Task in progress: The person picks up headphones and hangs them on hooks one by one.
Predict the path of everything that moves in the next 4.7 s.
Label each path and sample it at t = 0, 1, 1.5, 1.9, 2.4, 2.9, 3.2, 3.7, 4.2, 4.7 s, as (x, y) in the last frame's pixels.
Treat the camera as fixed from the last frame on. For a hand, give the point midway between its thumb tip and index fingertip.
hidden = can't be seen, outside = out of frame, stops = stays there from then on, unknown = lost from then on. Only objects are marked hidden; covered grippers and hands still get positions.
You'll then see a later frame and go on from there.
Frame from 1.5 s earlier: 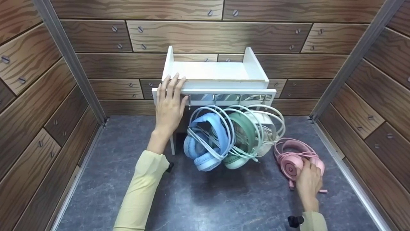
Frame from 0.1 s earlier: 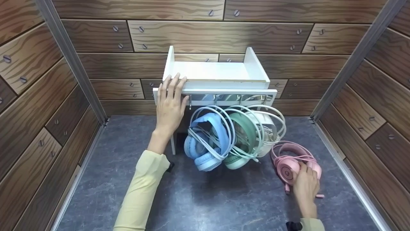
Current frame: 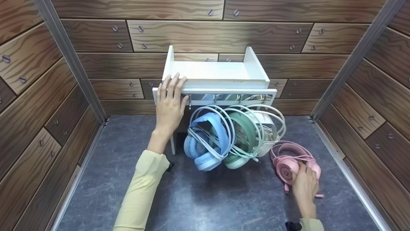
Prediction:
pink headphones: (294, 162) (292, 163) (291, 164) (290, 165) (289, 166) (287, 167) (287, 168) (285, 170) (282, 172) (278, 174)
right hand: (299, 169) (297, 171) (296, 172) (294, 174) (293, 175) (291, 177) (290, 177) (287, 178) (283, 180) (279, 183)

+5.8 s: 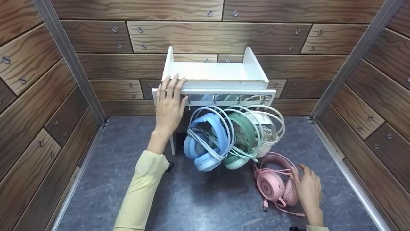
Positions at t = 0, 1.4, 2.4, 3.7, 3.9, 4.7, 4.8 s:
pink headphones: (277, 178) (277, 179) (279, 181) (284, 186) (284, 186) stops
right hand: (299, 168) (297, 167) (303, 169) (314, 176) (315, 177) (320, 176) (322, 176)

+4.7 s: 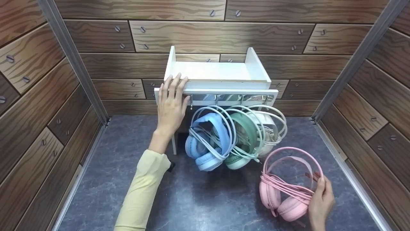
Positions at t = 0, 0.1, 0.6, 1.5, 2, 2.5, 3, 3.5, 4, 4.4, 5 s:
pink headphones: (288, 187) (289, 186) (294, 188) (289, 191) (279, 190) (267, 190) (258, 190) (250, 186) (239, 184) (230, 181) (219, 178)
right hand: (322, 177) (324, 177) (330, 176) (327, 176) (317, 174) (304, 172) (294, 170) (286, 165) (274, 161) (266, 159) (256, 155)

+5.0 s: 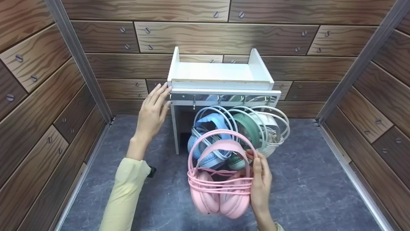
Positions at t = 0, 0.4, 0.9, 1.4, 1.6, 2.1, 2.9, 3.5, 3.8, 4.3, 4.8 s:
pink headphones: (221, 178) (213, 176) (207, 172) (200, 169) (200, 167) (197, 164) (191, 159) (188, 153) (185, 150) (182, 146) (179, 142)
right hand: (258, 156) (251, 153) (243, 149) (237, 148) (235, 146) (231, 144) (224, 141) (219, 137) (216, 135) (213, 130) (209, 127)

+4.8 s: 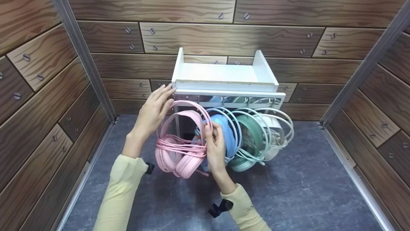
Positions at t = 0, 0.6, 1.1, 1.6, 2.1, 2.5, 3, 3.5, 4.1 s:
pink headphones: (182, 142) (179, 144) (178, 144) (174, 138) stops
right hand: (212, 129) (207, 131) (205, 134) (198, 141) (196, 141) (199, 140) (204, 139) (218, 144) unknown

